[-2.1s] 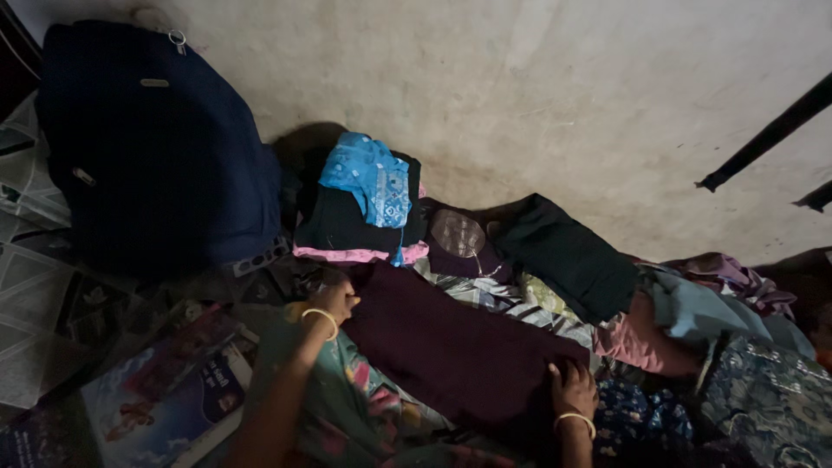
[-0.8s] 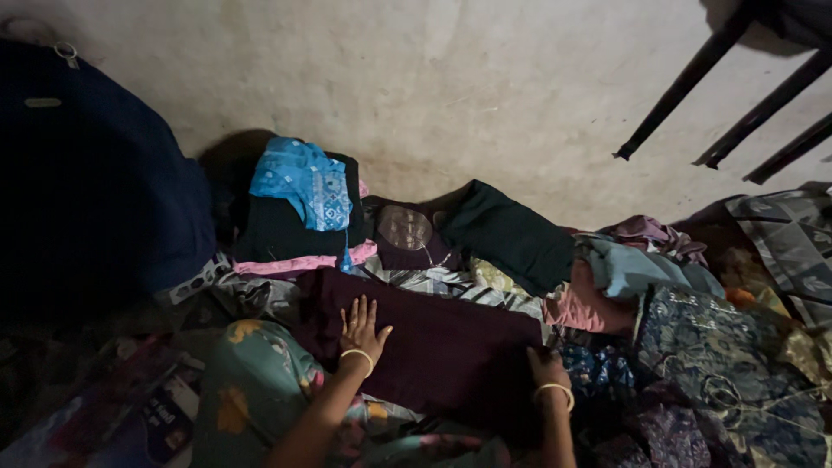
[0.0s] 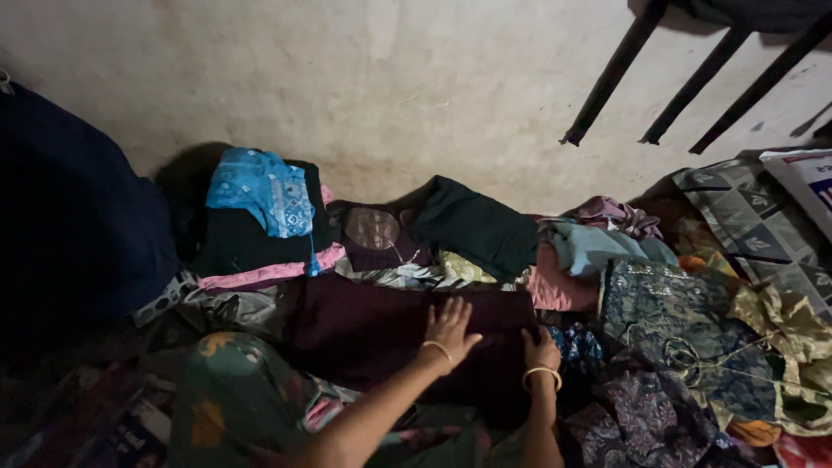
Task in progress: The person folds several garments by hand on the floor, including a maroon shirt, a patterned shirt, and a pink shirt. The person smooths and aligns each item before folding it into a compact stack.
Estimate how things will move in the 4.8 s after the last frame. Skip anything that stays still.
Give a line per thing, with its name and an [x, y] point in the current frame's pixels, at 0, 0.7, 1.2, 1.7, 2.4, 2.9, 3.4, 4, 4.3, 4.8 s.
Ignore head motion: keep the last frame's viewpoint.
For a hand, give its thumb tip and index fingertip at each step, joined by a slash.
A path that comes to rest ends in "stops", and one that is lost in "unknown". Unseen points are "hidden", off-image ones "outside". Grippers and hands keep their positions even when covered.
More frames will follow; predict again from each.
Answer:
maroon shirt: [413, 338] [418, 346] [412, 346] [410, 345] [414, 343] [435, 341] [389, 335] [361, 326] [365, 329] [369, 331]
left hand: [481, 333]/[468, 299] [370, 325]/[350, 303] [448, 400]/[449, 394] [451, 408]/[440, 400] [398, 320]/[381, 296] [382, 332]/[367, 301] [333, 273]/[346, 285] [344, 296]/[332, 285] [351, 298]/[347, 273] [372, 314]/[365, 289]
right hand: [520, 323]/[541, 319] [521, 327]/[539, 325] [523, 330]/[540, 331] [521, 332]/[540, 332] [513, 330]/[536, 343] [547, 327]/[560, 332] [468, 295]/[488, 288] [365, 306]/[377, 291] [365, 328]/[382, 302] [368, 323]/[384, 299]

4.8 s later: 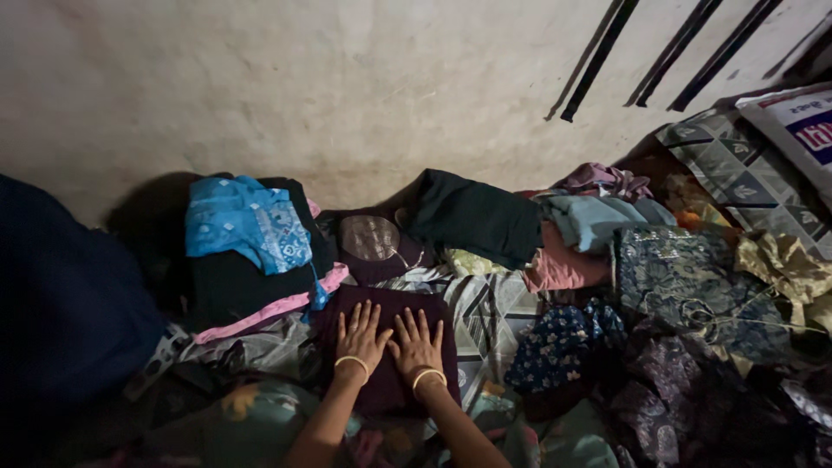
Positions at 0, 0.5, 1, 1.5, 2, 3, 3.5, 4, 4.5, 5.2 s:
maroon shirt: [390, 348] [395, 341] [395, 342] [389, 321] [432, 332] [433, 345] [439, 346] [423, 292] [270, 231] [268, 233]
left hand: [389, 330]/[376, 305] [360, 328]/[324, 307] [362, 334]/[338, 336] [378, 305]/[367, 296] [473, 393]/[472, 372] [441, 346]/[435, 346] [402, 318]/[386, 304] [369, 274]/[368, 255] [199, 271]/[168, 251] [152, 267]/[114, 248]
right hand: [389, 341]/[400, 313] [445, 341]/[460, 315] [456, 344]/[467, 324] [475, 332]/[477, 323] [496, 334]/[473, 329] [501, 341]/[477, 332] [521, 354]/[484, 342] [471, 301]/[473, 291] [316, 197]/[323, 195] [311, 184]/[326, 175]

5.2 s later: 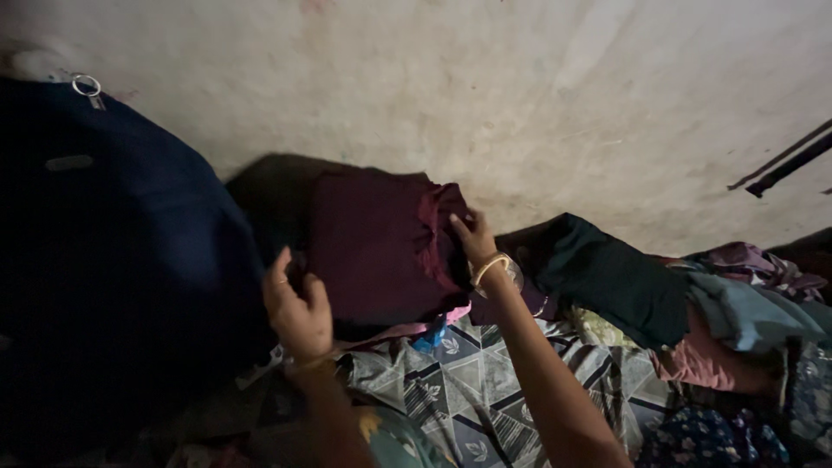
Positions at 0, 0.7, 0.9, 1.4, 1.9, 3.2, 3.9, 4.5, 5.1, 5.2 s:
maroon shirt: [383, 247] [376, 248] [378, 247] [356, 243] stops
blue-green floral patterned shirt: [811, 390] [811, 390] [811, 390] [811, 390] [811, 390] outside [707, 391] [552, 415] [542, 425] [537, 422]
left hand: [310, 273]/[286, 249] [390, 259]/[374, 232] [394, 258]/[379, 231] [391, 254]/[374, 234] [528, 349]/[528, 311] [540, 448]/[532, 399] [647, 453]/[623, 410] outside [507, 426]/[488, 398] [504, 425]/[487, 400]
right hand: [452, 216]/[464, 208] [382, 235]/[388, 205] [385, 239]/[391, 211] [510, 335]/[517, 299] [677, 425]/[695, 418] outside outside [731, 440]/[737, 438] [638, 449]/[667, 426] [588, 460]/[629, 419]

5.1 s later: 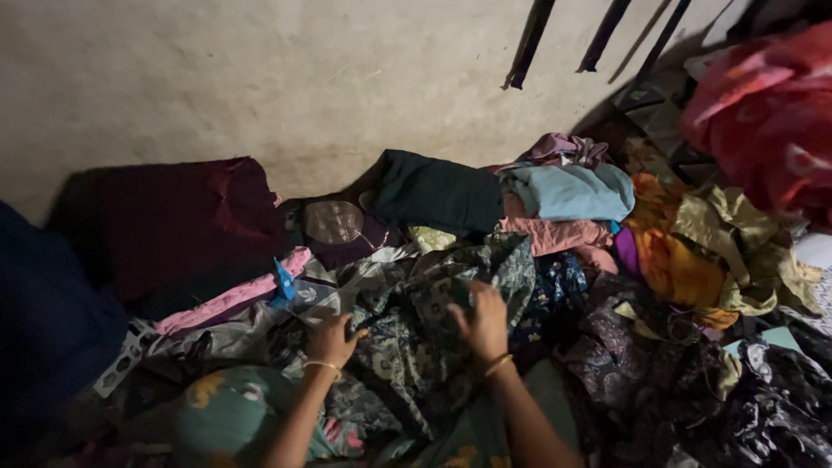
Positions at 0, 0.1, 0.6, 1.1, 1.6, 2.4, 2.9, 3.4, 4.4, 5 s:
blue-green floral patterned shirt: [416, 325] [414, 324] [406, 315] [410, 315] [431, 337] [449, 333] [430, 334] [434, 334] [407, 333] [424, 337]
left hand: [367, 332]/[349, 317] [368, 333]/[354, 320] [316, 293]/[313, 288] [281, 289]/[289, 292] [385, 315]/[372, 292] [422, 281]/[414, 286] [342, 273]/[343, 281] [348, 280]/[346, 296] [343, 308]/[360, 307] [391, 299]/[395, 284]
right hand: [449, 305]/[466, 279] [422, 330]/[443, 286] [500, 287]/[497, 290] [540, 291]/[527, 280] [523, 326]/[497, 302] [471, 357]/[462, 346] [549, 298]/[535, 296] [551, 297]/[536, 285] outside/[360, 467] [445, 389]/[439, 397]

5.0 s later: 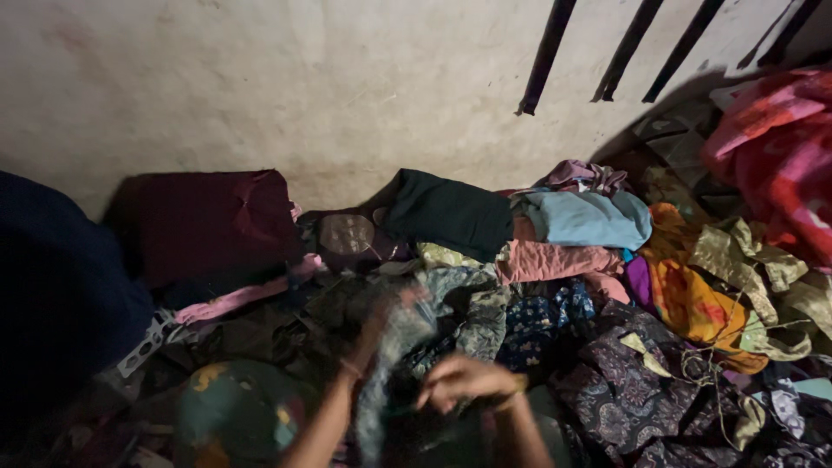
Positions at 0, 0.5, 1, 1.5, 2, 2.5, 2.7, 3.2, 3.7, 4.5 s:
blue-green floral patterned shirt: [416, 338] [425, 337] [428, 344] [437, 353] [436, 349] [417, 339] [414, 333] [415, 334] [419, 336] [400, 334]
left hand: [388, 299]/[395, 286] [417, 368]/[417, 361] [405, 323]/[408, 315] [425, 346]/[430, 342] [426, 328]/[413, 293] [374, 269]/[376, 273] [355, 254]/[357, 253] [338, 254]/[356, 256] [331, 255]/[339, 250] [302, 254]/[322, 243]
right hand: [434, 392]/[429, 400] [514, 302]/[505, 311] [457, 316]/[452, 316] [461, 316]/[455, 335] [451, 343]/[463, 351] [453, 371]/[463, 361] [455, 340]/[452, 330] [483, 330]/[475, 331] [486, 330]/[477, 323] [392, 428]/[374, 418]

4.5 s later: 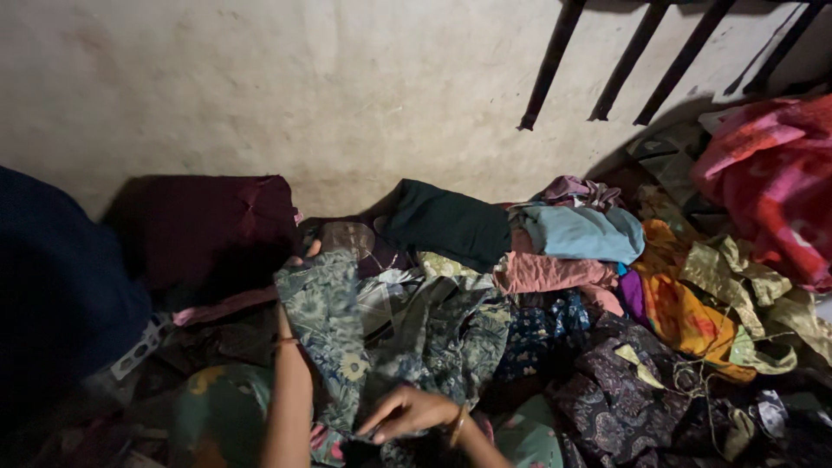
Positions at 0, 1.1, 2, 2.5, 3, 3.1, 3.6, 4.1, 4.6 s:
blue-green floral patterned shirt: [390, 344] [405, 351] [404, 356] [407, 362] [411, 360] [412, 359] [394, 332] [336, 322] [295, 290]
left hand: [293, 263]/[314, 252] [350, 290]/[339, 278] [322, 276]/[317, 273] [371, 391]/[343, 369] [397, 432]/[377, 425] [391, 414]/[379, 414] [312, 308]/[307, 301] [204, 259]/[243, 249] [116, 217]/[164, 203]
right hand: [381, 440]/[363, 429] [397, 379]/[391, 376] [417, 371]/[419, 355] [433, 346]/[434, 339] [456, 331]/[454, 332] [458, 330]/[456, 331] [447, 333]/[458, 320] [428, 343]/[472, 306] [500, 299]/[501, 282]

